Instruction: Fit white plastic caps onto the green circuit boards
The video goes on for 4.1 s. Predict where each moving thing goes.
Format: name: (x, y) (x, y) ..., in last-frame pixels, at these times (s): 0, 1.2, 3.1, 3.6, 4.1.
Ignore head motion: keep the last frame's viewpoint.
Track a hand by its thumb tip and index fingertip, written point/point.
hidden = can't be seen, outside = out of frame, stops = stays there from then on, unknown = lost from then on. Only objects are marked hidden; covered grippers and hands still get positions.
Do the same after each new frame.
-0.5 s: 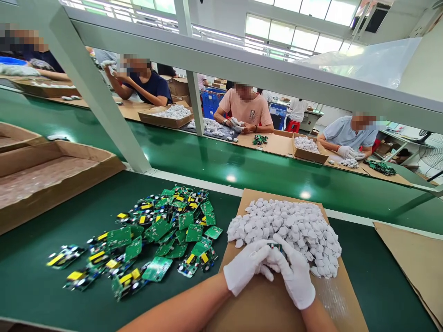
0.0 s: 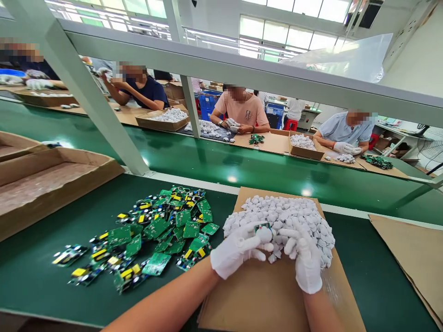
green circuit board with white cap: (264, 232) (220, 177) stops
left hand: (264, 238)/(271, 225) (223, 214)/(226, 211) unknown
right hand: (300, 237)/(292, 220) (277, 251)/(273, 240) (269, 265)/(273, 258) (283, 282)/(282, 269) (270, 323)/(280, 274)

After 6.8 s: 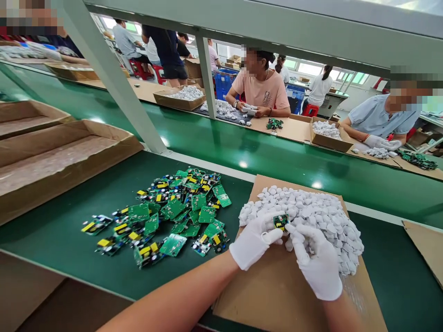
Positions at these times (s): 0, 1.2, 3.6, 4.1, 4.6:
green circuit board: (280, 221) (281, 225) hidden hidden (285, 230)
left hand: (286, 231)/(288, 213) (291, 231)/(284, 238) unknown
right hand: (297, 237)/(296, 227) (287, 236)/(292, 216) unknown

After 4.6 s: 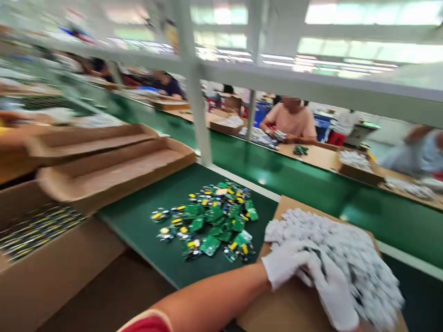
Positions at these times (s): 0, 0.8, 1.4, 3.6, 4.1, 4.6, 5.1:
green circuit board: (312, 253) (322, 252) (321, 247) hidden (272, 189) stops
white plastic cap: hidden (319, 255) (322, 255) hidden (272, 186) stops
green circuit board: hidden hidden hidden hidden hidden (299, 224) (298, 245)
right hand: (311, 259)/(305, 252) (314, 263)/(314, 240) (314, 258)/(306, 253) (320, 266)/(318, 244) (313, 269)/(308, 251) (303, 265)/(298, 247) (314, 276)/(308, 269)

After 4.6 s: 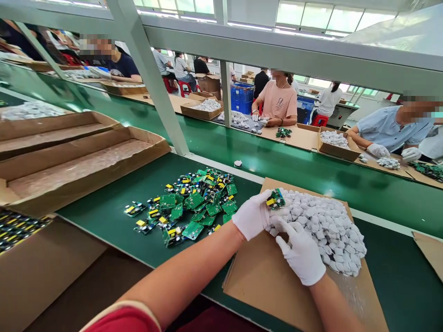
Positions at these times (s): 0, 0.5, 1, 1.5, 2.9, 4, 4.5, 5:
green circuit board: (276, 199) (275, 218) (280, 224) (281, 227) (284, 233) (284, 228) (284, 219) (285, 220)
left hand: (270, 191)/(283, 196) (273, 206)/(285, 216) (279, 214)/(288, 228) (281, 215)/(290, 228) (284, 222)/(294, 234) (285, 228)/(294, 219) (287, 224)/(290, 209) (287, 224)/(291, 210)
right hand: (283, 236)/(278, 221) (294, 243)/(288, 239) (298, 247)/(290, 246) (306, 234)/(306, 236) (301, 226)/(302, 230) unknown

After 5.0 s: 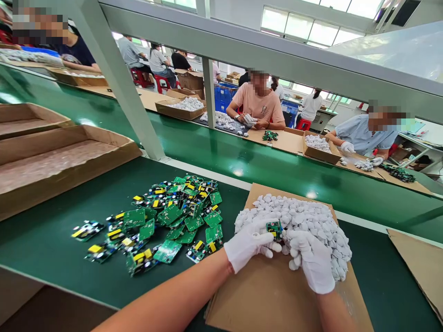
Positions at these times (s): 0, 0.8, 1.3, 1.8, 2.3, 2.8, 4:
green circuit board: (275, 231) (275, 230) (275, 235) (276, 232) (276, 234) (279, 235) (283, 242)
white plastic cap: hidden (288, 235) (284, 238) (282, 237) (277, 241) hidden hidden
left hand: (277, 236)/(280, 219) (278, 236)/(282, 222) (280, 244)/(284, 226) (282, 236)/(286, 232) (285, 239)/(282, 246) (284, 240)/(291, 239) (280, 236)/(282, 242)
right hand: (295, 235)/(288, 236) (291, 240)/(289, 229) (286, 240)/(281, 236) (285, 238)/(282, 231) (276, 245)/(281, 226) (278, 241)/(275, 227) (277, 243)/(279, 222)

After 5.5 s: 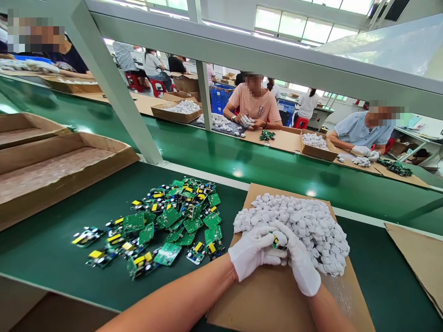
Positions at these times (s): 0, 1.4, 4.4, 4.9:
green circuit board: (278, 243) (277, 233) (260, 184) (260, 184)
white plastic cap: (281, 238) (276, 241) (261, 181) (261, 181)
left hand: (278, 238)/(281, 237) (278, 232)/(288, 230) unknown

